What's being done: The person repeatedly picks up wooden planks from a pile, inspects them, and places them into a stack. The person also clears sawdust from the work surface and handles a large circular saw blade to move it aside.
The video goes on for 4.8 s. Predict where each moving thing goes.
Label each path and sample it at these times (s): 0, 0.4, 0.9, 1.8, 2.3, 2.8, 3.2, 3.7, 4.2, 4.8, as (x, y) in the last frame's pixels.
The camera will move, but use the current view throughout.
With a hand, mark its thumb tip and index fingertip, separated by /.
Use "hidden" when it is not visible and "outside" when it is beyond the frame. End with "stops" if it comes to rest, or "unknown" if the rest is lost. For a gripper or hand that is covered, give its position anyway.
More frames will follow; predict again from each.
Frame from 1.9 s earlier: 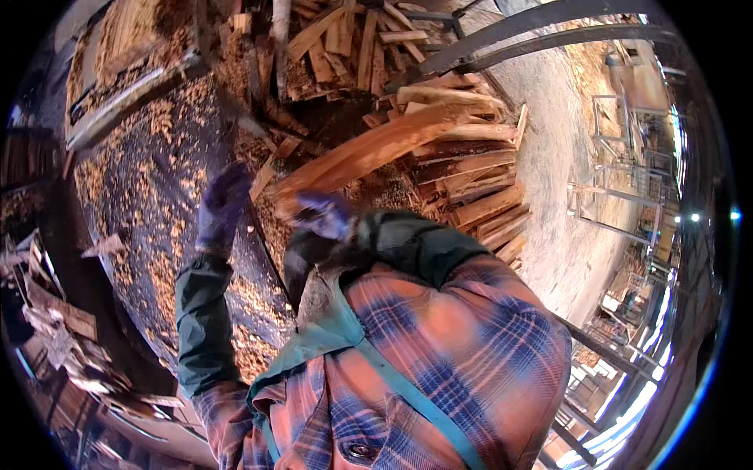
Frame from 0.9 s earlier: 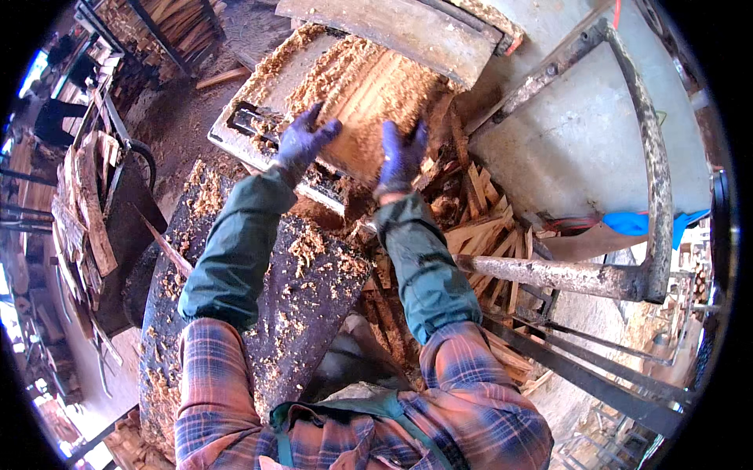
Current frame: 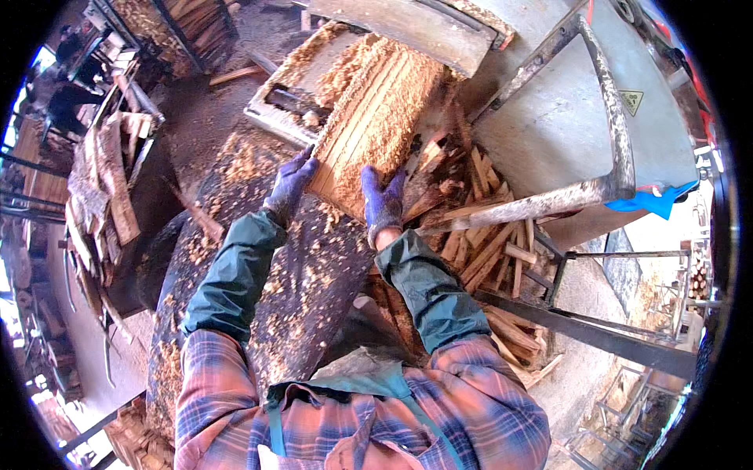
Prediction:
bundle of sawdust-covered sawn boards: (376, 123) (297, 244) (281, 323) (262, 362) (287, 323) (269, 310) stops
thin bark offcut: hidden hidden (240, 315) (138, 377) hidden hidden hidden hidden hidden hidden
bark-edged plank: hidden hidden hidden (228, 364) (242, 328) (307, 331) (378, 315) (413, 368) (433, 358) (425, 373)
dark bark-covered slab: hidden hidden hidden hidden hidden (343, 309) (363, 297) (464, 393) (493, 390) (493, 390)
left hand: (316, 160)/(320, 147) (246, 296)/(247, 275) (282, 384)/(270, 364) (156, 396)/(160, 375) (258, 352)/(247, 334) (345, 393)/(325, 367) (398, 382)/(374, 352) (422, 392)/(419, 370) (439, 379)/(444, 367) (384, 380)/(385, 370)
right hand: (365, 170)/(400, 166) (306, 299)/(325, 284) (325, 353)/(335, 335) (273, 373)/(269, 364) (330, 352)/(332, 338) (361, 368)/(348, 359) (393, 407)/(390, 384) (430, 428)/(436, 416) (434, 410)/(426, 397) (420, 410)/(424, 401)

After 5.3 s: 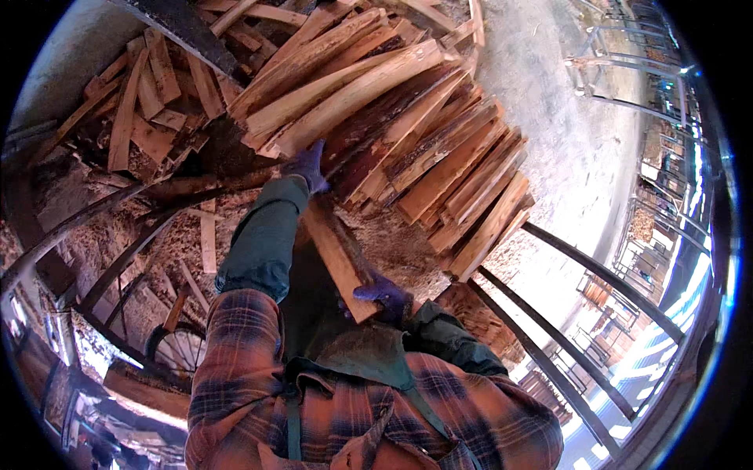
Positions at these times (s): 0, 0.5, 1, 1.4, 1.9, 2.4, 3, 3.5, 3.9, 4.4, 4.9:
bark-edged plank: (339, 256) (295, 254) (129, 78) (224, 71) (224, 71) (224, 71) hidden hidden hidden hidden hidden
dark bark-covered slab: (386, 114) (300, 245) (153, 89) (177, 24) stops
narrow pale plank: (127, 108) (127, 108) (127, 108) (127, 108) (133, 88) (146, 31) stops
wide flat plank: hidden hidden hidden (162, 65) (162, 65) (165, 50) (157, 53) (145, 49) (161, 39) (136, 47) (136, 47)
long broad plank: hidden hidden hidden hidden (116, 70) (116, 70) (116, 70) (124, 74) (121, 44) (112, 57) (111, 59)
narrow dark-edged plank: hidden (34, 162) (34, 162) (34, 162) (34, 162) (34, 162) (93, 166) hidden hidden hidden hidden
left hand: (331, 184)/(318, 141) (304, 355)/(292, 325) (151, 211)/(141, 195) (211, 199)/(204, 187) (147, 121)/(129, 125) (183, 71)/(173, 66) (87, 219)/(103, 199) (117, 85)/(113, 67) (102, 64)/(105, 47) (87, 92)/(89, 74) (101, 93)/(95, 83)
right hand: (358, 293)/(346, 272) (327, 322)/(310, 303) (153, 183)/(148, 169) (253, 146)/(252, 153) (230, 137)/(233, 142) (193, 122)/(200, 125) (172, 74)/(180, 46) (154, 81)/(173, 46) (171, 64)/(192, 44) (178, 65)/(191, 47) (227, 49)/(242, 27)

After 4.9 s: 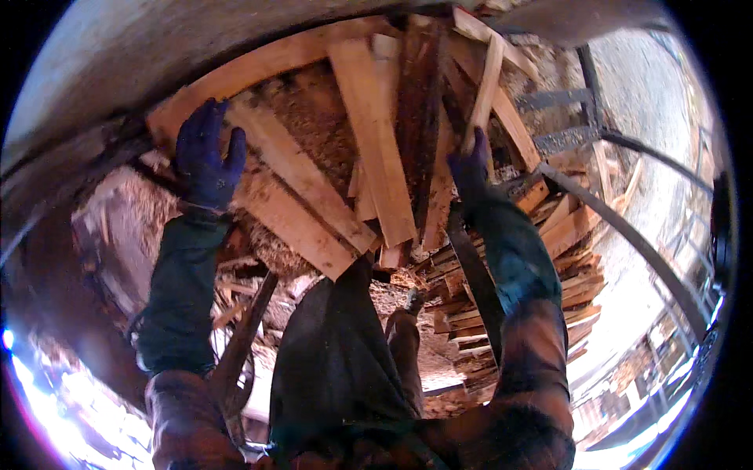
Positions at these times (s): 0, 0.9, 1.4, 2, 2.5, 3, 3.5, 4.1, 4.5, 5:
short pale wood stick: (484, 94) (463, 117) (463, 117) (463, 117) (463, 117) (463, 117) (463, 117) (463, 117) hidden hidden
long broad plank: (271, 59) (239, 76) (347, 141) (345, 243) stops
flat orange-brown plank: hidden hidden hidden hidden (223, 159) (202, 243) (407, 319) (408, 410) (506, 360) hidden
left hand: (236, 129)/(224, 103) (170, 89)/(171, 73) (348, 231)/(330, 215) (304, 239)/(306, 242) (264, 253)/(249, 252) (264, 247)/(290, 238) (415, 374)/(405, 341) (395, 447)/(393, 428) outside (264, 444)/(255, 436)
right hand: (448, 145)/(478, 125) (333, 194)/(351, 153) (359, 169)/(358, 157) (289, 185)/(306, 153) (191, 158)/(214, 139) (194, 306)/(194, 282) (426, 404)/(418, 393) (409, 437)/(398, 422) (487, 392)/(476, 379) (256, 453)/(246, 443)

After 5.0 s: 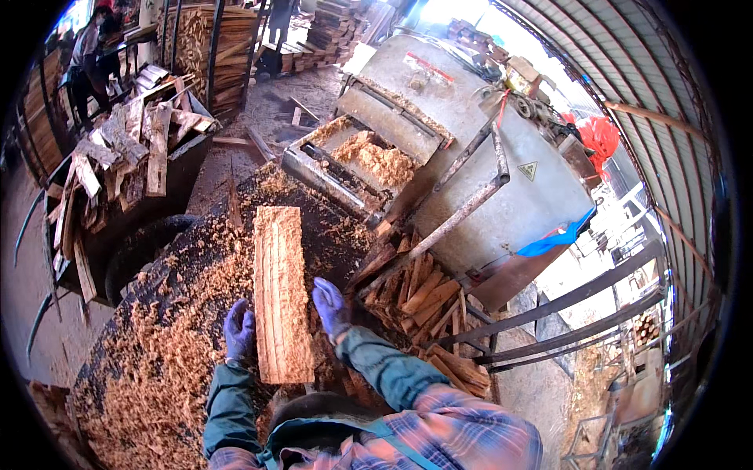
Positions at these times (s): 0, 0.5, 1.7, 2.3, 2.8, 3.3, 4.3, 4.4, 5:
hinged metal machine cover: (388, 121) (388, 121) (388, 121) (388, 121) (388, 121) (388, 121) (413, 116) stops
left hand: (249, 313)/(243, 302) (290, 306)/(263, 297) unknown
right hand: (316, 290)/(317, 280) (314, 275)/(288, 281) unknown

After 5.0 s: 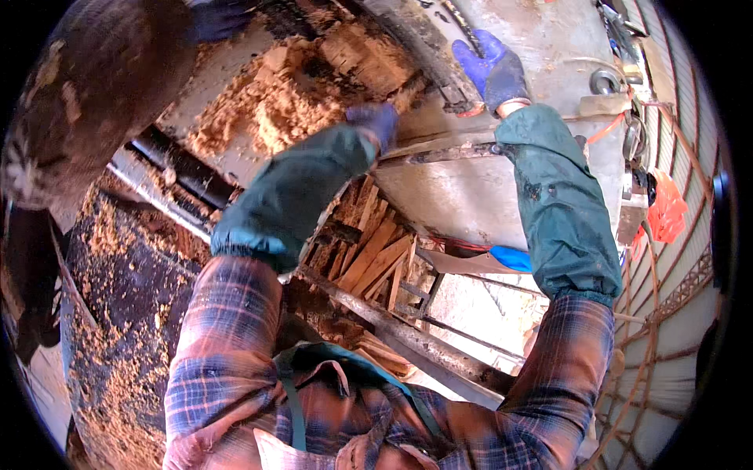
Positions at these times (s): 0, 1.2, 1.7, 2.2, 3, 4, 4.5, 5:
hinged metal machine cover: (424, 47) (394, 5) (390, 7) (413, 22) (419, 33) (434, 45) (440, 50) (429, 37)
left hand: (387, 135)/(382, 126) (156, 394)/(140, 383) (102, 260)/(84, 235) (366, 71)/(363, 31) (351, 82)/(350, 46) (156, 287)/(146, 272) (165, 309)/(150, 296) (164, 309)/(151, 298)

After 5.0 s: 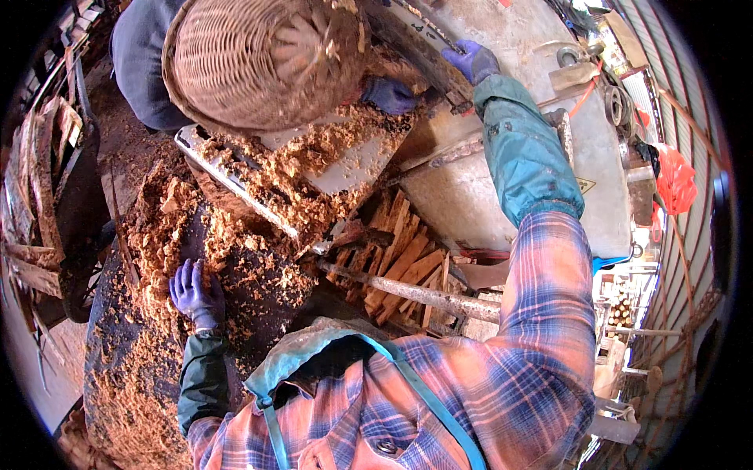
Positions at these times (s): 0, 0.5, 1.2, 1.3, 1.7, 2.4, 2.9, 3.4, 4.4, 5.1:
hinged metal machine cover: (421, 49) (416, 43) (388, 26) (392, 25) (390, 24) (397, 33) (397, 29) (394, 27) (405, 37) (394, 35)
left hand: (208, 274)/(198, 262) (209, 275)/(200, 260) (214, 278)/(200, 264) (215, 277)/(201, 264) (217, 278)/(202, 265) (210, 277)/(200, 262) (212, 279)/(197, 261) (210, 277)/(198, 261) (297, 193)/(298, 175) (315, 202)/(314, 178)

